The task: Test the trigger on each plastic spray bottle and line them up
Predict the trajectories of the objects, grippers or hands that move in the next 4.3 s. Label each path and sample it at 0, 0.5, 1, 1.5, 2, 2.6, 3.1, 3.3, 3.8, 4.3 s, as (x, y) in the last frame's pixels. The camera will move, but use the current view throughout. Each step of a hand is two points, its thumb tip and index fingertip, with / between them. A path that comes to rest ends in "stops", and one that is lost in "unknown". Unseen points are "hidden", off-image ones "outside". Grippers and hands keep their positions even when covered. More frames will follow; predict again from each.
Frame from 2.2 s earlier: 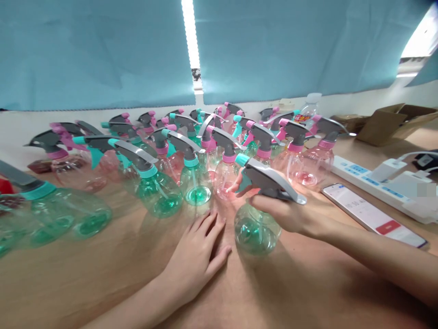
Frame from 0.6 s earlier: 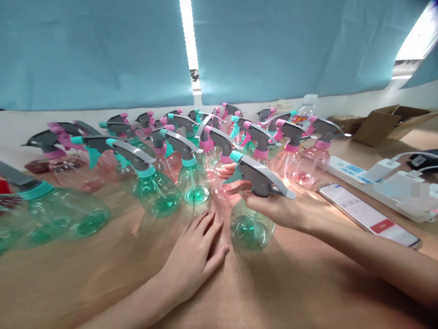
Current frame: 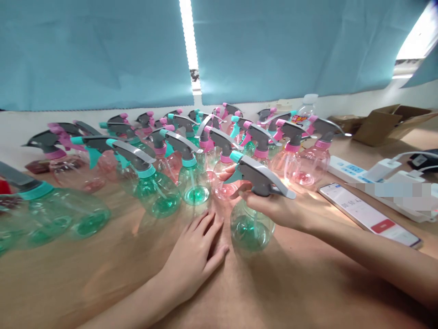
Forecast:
right hand: (242, 192)/(221, 180) (243, 196)/(229, 191) (248, 198)/(243, 191) (245, 198)/(234, 190) (243, 194)/(228, 178) (242, 192)/(223, 174) (241, 192)/(225, 173) (240, 191)/(226, 181) (241, 193)/(221, 171) (244, 195)/(222, 172)

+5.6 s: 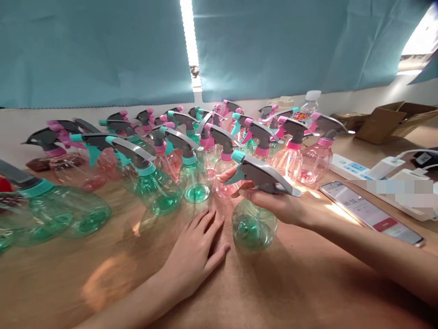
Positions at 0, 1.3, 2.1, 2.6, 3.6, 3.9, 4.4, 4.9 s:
green spray bottle with grey and teal trigger head: (255, 211) (253, 210) (252, 210) (252, 210) (254, 219) (252, 221) (214, 250) (115, 304)
left hand: (227, 243)/(226, 218) (228, 243)/(226, 218) (227, 243)/(226, 218) (227, 243)/(226, 218) (226, 243)/(227, 220) (231, 263)/(231, 220) (212, 299)/(202, 244) outside/(79, 297)
right hand: (245, 194)/(226, 188) (239, 191)/(225, 173) (238, 192)/(224, 169) (244, 194)/(231, 179) (246, 203)/(240, 195) (242, 206)/(234, 198) (188, 245)/(171, 215) outside

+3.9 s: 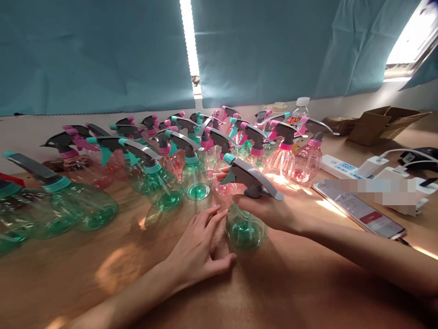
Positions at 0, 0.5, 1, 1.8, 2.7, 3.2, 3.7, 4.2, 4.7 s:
green spray bottle with grey and teal trigger head: (246, 212) (214, 237) (131, 278) (119, 245) (129, 194) (124, 197) (122, 189) stops
green spray bottle with grey and teal trigger head: (161, 183) (161, 183) (161, 183) (161, 183) (158, 189) (154, 210) (198, 236) (265, 225) (259, 212)
left hand: (228, 253)/(229, 213) (210, 279)/(202, 231) outside/(98, 271) (113, 278)/(103, 241) (114, 208)/(106, 200) (108, 226)/(102, 194) (212, 258)/(191, 202) (283, 252)/(259, 195) (263, 244)/(248, 195)
right hand: (237, 197)/(229, 189) (190, 227)/(176, 202) (53, 293)/(28, 262) (18, 305)/(59, 213) (137, 163)/(148, 164) (126, 180)/(147, 181) (160, 216)/(191, 214) (256, 218)/(248, 185) (250, 196)/(260, 193)

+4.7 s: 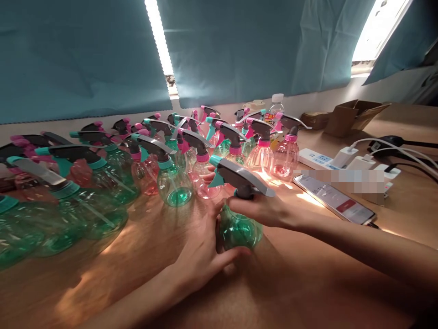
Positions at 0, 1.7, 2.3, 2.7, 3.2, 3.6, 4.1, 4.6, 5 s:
left hand: (245, 250)/(228, 200) (212, 242)/(212, 216) stops
right hand: (226, 201)/(234, 198) (234, 199)/(215, 179) (231, 198)/(209, 175) (232, 198)/(208, 174) (232, 198)/(208, 175) (230, 196)/(209, 173) (235, 197)/(230, 190) (235, 196)/(238, 190) (228, 198)/(216, 184)

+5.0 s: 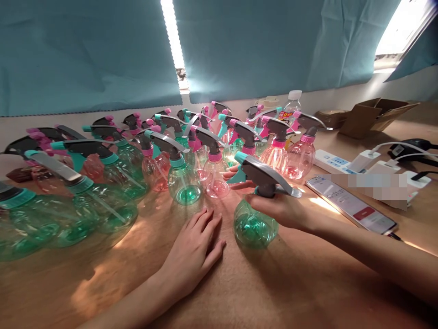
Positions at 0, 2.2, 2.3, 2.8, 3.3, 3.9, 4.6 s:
right hand: (243, 199)/(230, 184) (246, 198)/(232, 182) (247, 198)/(235, 184) (248, 201)/(235, 181) (247, 200)/(230, 173) (245, 198)/(239, 200) (244, 199)/(231, 193)

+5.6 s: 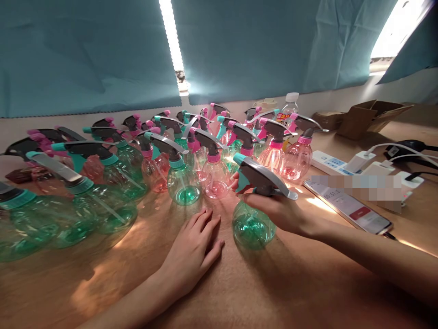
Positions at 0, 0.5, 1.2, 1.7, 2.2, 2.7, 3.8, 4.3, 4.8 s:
green spray bottle with grey and teal trigger head: (254, 213) (254, 211) (254, 212) (254, 212) (254, 212) (254, 211) (255, 212) (247, 216) (172, 246)
right hand: (243, 197)/(238, 190) (243, 197)/(236, 195) (245, 197)/(241, 194) (247, 199)/(255, 196) (246, 198)/(243, 196) (245, 197)/(233, 188) (245, 198)/(238, 194) (235, 201)/(225, 187) (136, 229)/(142, 211)

